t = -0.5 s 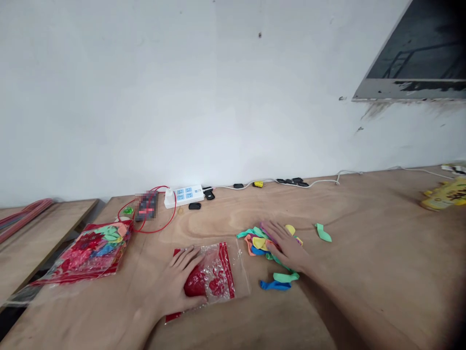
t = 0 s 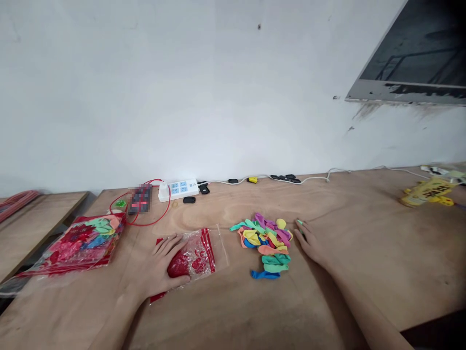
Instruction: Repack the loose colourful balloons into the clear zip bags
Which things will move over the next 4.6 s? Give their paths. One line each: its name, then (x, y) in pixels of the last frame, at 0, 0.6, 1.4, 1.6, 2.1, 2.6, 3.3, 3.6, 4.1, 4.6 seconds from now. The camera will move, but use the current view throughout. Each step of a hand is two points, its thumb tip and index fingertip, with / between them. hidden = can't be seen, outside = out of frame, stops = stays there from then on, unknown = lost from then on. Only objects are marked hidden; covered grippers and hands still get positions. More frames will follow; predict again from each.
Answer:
clear zip bag with red print: (189, 259) (191, 258) (193, 260) (192, 259) (193, 259) (192, 261) (193, 261) (193, 261) (191, 271) (192, 277)
mint green balloon: (299, 223) (281, 262) (277, 246) (273, 250) (279, 263) (282, 261) (280, 242) (251, 239) (184, 255) hidden
left hand: (187, 278)/(188, 242) (186, 275)/(188, 240) (188, 277)/(190, 242) (188, 277)/(189, 239) (187, 273)/(189, 241) (187, 272)/(188, 242) (188, 272)/(189, 242) (185, 265)/(184, 235) (193, 278)/(193, 242) (196, 287)/(199, 249)
right hand: (295, 230)/(293, 222) (285, 259)/(277, 249) (283, 258)/(282, 257) (272, 252)/(269, 249) (291, 271)/(283, 264) (280, 275)/(273, 269) (293, 242)/(280, 236) (260, 248)/(255, 235) (198, 275)/(185, 264) (188, 288)/(182, 278)

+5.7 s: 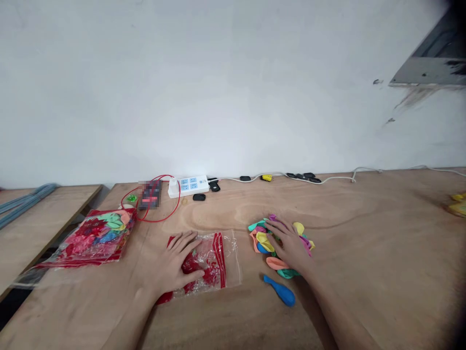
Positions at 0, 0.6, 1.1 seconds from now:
blue balloon: (262, 249) (260, 246) (287, 234)
right hand: (269, 235)/(262, 226) (265, 249)/(260, 252) (308, 239)/(294, 236)

